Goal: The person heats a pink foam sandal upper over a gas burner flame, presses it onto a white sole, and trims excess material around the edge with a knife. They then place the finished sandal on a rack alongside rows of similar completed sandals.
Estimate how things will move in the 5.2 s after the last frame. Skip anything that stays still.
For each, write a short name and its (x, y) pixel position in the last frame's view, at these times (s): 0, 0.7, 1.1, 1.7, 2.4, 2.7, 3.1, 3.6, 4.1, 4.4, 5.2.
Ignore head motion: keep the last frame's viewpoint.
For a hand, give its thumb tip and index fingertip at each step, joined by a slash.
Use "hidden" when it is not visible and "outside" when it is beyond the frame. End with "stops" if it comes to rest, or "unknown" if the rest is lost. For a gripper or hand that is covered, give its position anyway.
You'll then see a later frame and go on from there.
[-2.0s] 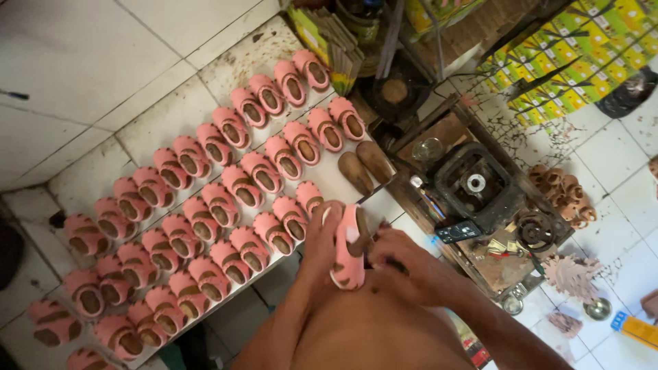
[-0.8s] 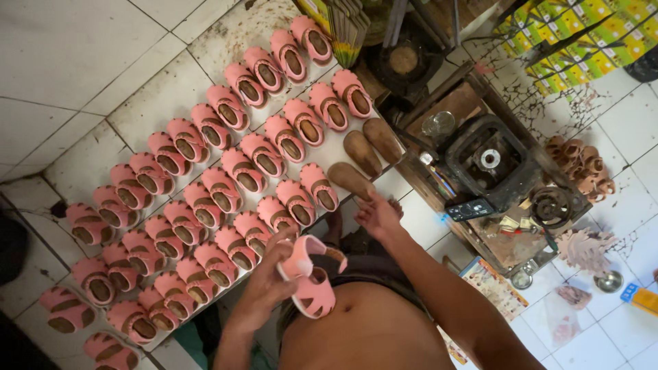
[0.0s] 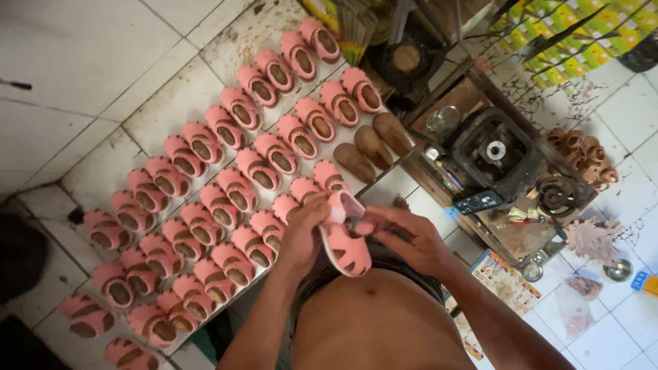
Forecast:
pink sandal: (344, 236) (374, 242) (376, 257) hidden hidden hidden hidden hidden hidden hidden hidden
pink sandal: (330, 178) (330, 178) (330, 186) (316, 182) (388, 223) (399, 271) (349, 281) (319, 265) (332, 267) (315, 260) (292, 276)
brown wooden shoe last: (335, 185) (335, 185) (326, 185) (317, 185) (387, 220) (400, 250) (354, 266) (327, 258) (344, 258) (383, 260) (334, 174)
left hand: (324, 208)/(331, 202) (376, 222)/(376, 200) (357, 199)/(340, 178) (344, 172)/(328, 155) (402, 198)/(403, 187) (403, 231)/(416, 234) (348, 246)/(361, 243) (304, 247)/(310, 233) (317, 246)/(325, 238) (294, 234)/(305, 228) (252, 251)/(282, 246)
right hand: (383, 236)/(374, 209) (402, 218)/(400, 197) (401, 252)/(389, 234) outside (497, 245)/(496, 208) (428, 263)/(428, 252) (371, 288)/(376, 278) (337, 292)/(340, 274) (352, 281)/(363, 279) (396, 271)/(377, 235) (332, 191)/(343, 180)

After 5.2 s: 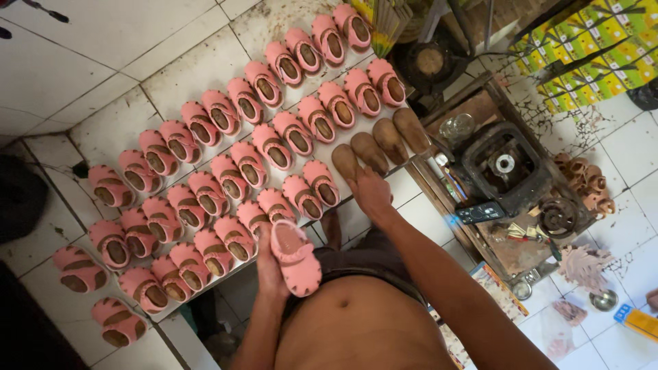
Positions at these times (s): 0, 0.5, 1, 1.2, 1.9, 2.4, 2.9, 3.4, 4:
pink sandal: (295, 258) (340, 232) (332, 227) (332, 226) (372, 266) (346, 261) hidden hidden hidden
pink sandal: (321, 183) (321, 183) (321, 183) (321, 183) (321, 183) (311, 185) (308, 193) (328, 203) (352, 262)
brown wooden shoe last: (326, 192) (326, 192) (326, 192) (326, 192) (326, 192) (320, 189) (313, 187) (333, 191) (361, 252)
left hand: (261, 225)/(290, 225) (322, 189)/(341, 186) (299, 176)/(336, 182) (296, 176)/(335, 183) (361, 198)/(374, 207) (338, 197)/(325, 188) (305, 148)/(310, 145) (329, 185)/(332, 170) (355, 218)/(360, 219)
right hand: (345, 179)/(356, 170) (363, 224)/(361, 205) (359, 231)/(353, 216) (366, 216)/(363, 199) (388, 235)/(376, 222) (382, 248)/(373, 239) outside (410, 224)/(418, 205) (364, 267)/(368, 263)

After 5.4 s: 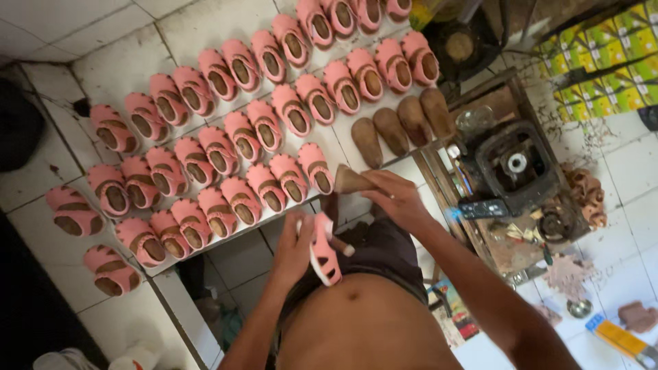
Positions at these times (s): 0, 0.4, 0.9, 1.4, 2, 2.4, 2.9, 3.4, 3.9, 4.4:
pink sandal: (325, 250) (309, 256) (348, 215) (375, 218) (362, 228) hidden hidden hidden hidden hidden
pink sandal: (316, 168) (316, 168) (316, 168) (316, 168) (311, 166) (310, 169) (286, 137) (348, 231) (339, 227) (302, 236)
brown wooden shoe last: (354, 182) (342, 148) stops
brown wooden shoe last: (321, 179) (321, 179) (321, 179) (321, 179) (315, 171) (311, 166) (267, 141) (348, 212) (351, 219) (339, 172)
left hand: (306, 221)/(307, 220) (285, 244)/(297, 227) (339, 208)/(343, 186) (372, 206)/(373, 184) (324, 182)/(312, 174) (323, 172)/(311, 179) (284, 154)/(299, 135) (340, 185)/(351, 188) (336, 206)/(341, 200) (280, 209)/(294, 206)
right hand: (367, 195)/(364, 180) (354, 177)/(341, 165) (377, 217)/(376, 186) (399, 203)/(409, 175) (389, 221)/(378, 205) outside (440, 180)/(435, 161) (365, 220)/(366, 208) (350, 230)/(359, 232) (357, 194)/(352, 173)

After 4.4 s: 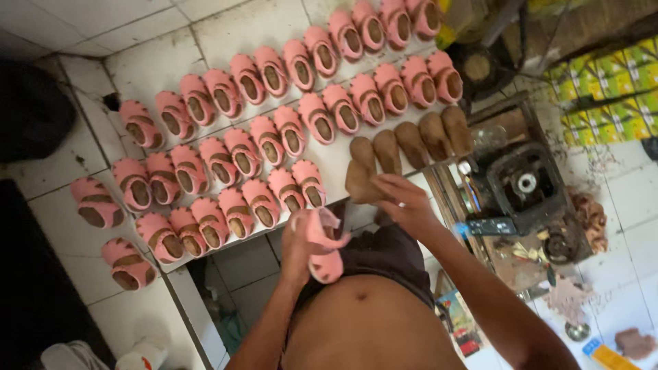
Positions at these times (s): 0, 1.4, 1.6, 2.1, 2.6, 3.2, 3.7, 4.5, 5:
pink sandal: (323, 245) (383, 233) (386, 235) (384, 258) (351, 269) hidden hidden hidden hidden
pink sandal: (309, 183) (309, 183) (309, 183) (309, 183) (313, 181) (332, 197) (283, 221) (316, 272) (308, 283)
brown wooden shoe last: (363, 184) (340, 163) stops
brown wooden shoe last: (314, 194) (314, 194) (314, 194) (314, 194) (318, 193) (324, 191) (289, 197) (330, 250) (322, 255)
left hand: (303, 217)/(315, 214) (333, 190)/(367, 185) (336, 191)/(373, 186) (364, 195)/(384, 204) (332, 197)/(312, 163) (323, 199)/(319, 171) (254, 189)/(281, 182) (306, 237)/(307, 223) (294, 239)/(307, 238)
right hand: (380, 206)/(376, 185) (408, 222)/(396, 209) (415, 206)/(406, 185) (391, 222)/(376, 211) (380, 253)/(368, 241) outside (392, 228)/(393, 210) (338, 281)/(344, 260) (330, 262)/(334, 262)

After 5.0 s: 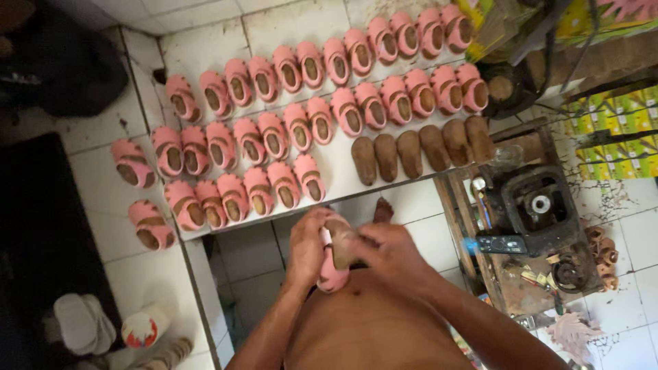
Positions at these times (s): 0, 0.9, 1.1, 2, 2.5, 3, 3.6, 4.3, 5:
pink sandal: (332, 255) (301, 250) (320, 232) (328, 219) (337, 251) (342, 253) hidden hidden hidden
pink sandal: (309, 177) (309, 177) (309, 177) (309, 177) (309, 177) (308, 179) (283, 169) (329, 245) (305, 251)
brown wooden shoe last: (340, 242) (342, 165) stops
brown wooden shoe last: (314, 188) (314, 188) (314, 188) (314, 188) (314, 188) (295, 179) (268, 167) (324, 225) (322, 241)
left hand: (319, 217)/(331, 219) (285, 232)/(297, 216) (305, 211)/(316, 206) (322, 201)/(326, 199) (341, 216)/(344, 192) (324, 190)/(316, 194) (310, 154)/(320, 156) (315, 203)/(327, 201) (298, 223)/(307, 219)
right hand: (355, 239)/(358, 241) (347, 210)/(340, 190) (356, 226)/(350, 201) (346, 214)/(362, 169) (362, 220)/(350, 206) (375, 237)/(365, 226) outside (341, 230)/(339, 218) (318, 246)/(332, 251)

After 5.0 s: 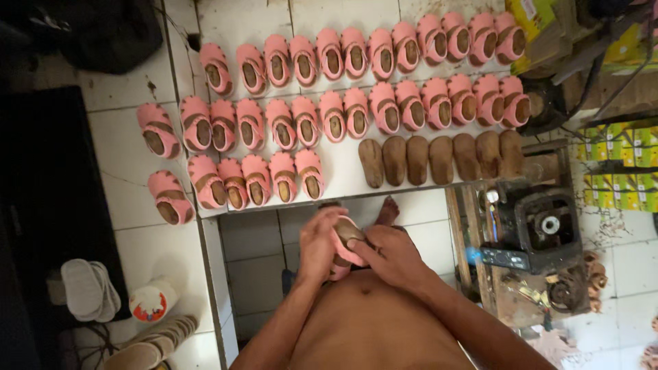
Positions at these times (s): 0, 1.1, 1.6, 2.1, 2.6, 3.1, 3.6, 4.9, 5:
pink sandal: (344, 247) (318, 227) (371, 222) (377, 213) (348, 232) (358, 244) outside hidden hidden
pink sandal: (309, 173) (309, 173) (309, 173) (309, 173) (309, 173) (310, 174) (316, 185) (300, 262) (303, 261)
brown wooden shoe last: (350, 235) (345, 166) stops
brown wooden shoe last: (313, 185) (313, 185) (313, 185) (313, 185) (313, 185) (312, 184) (300, 177) (318, 247) (320, 247)
left hand: (336, 217)/(344, 213) (282, 186)/(320, 192) (344, 173)/(377, 177) (345, 163)/(377, 177) (331, 174)/(367, 191) (335, 181)/(307, 163) (331, 178)/(321, 179) (297, 233)/(299, 215) (306, 249)/(304, 224)
right hand: (356, 242)/(367, 249) (352, 189)/(347, 178) (410, 205)/(409, 189) (400, 229)/(405, 219) (374, 196)/(373, 173) (379, 250)/(378, 233) outside (314, 273)/(321, 252) (310, 269)/(317, 256)

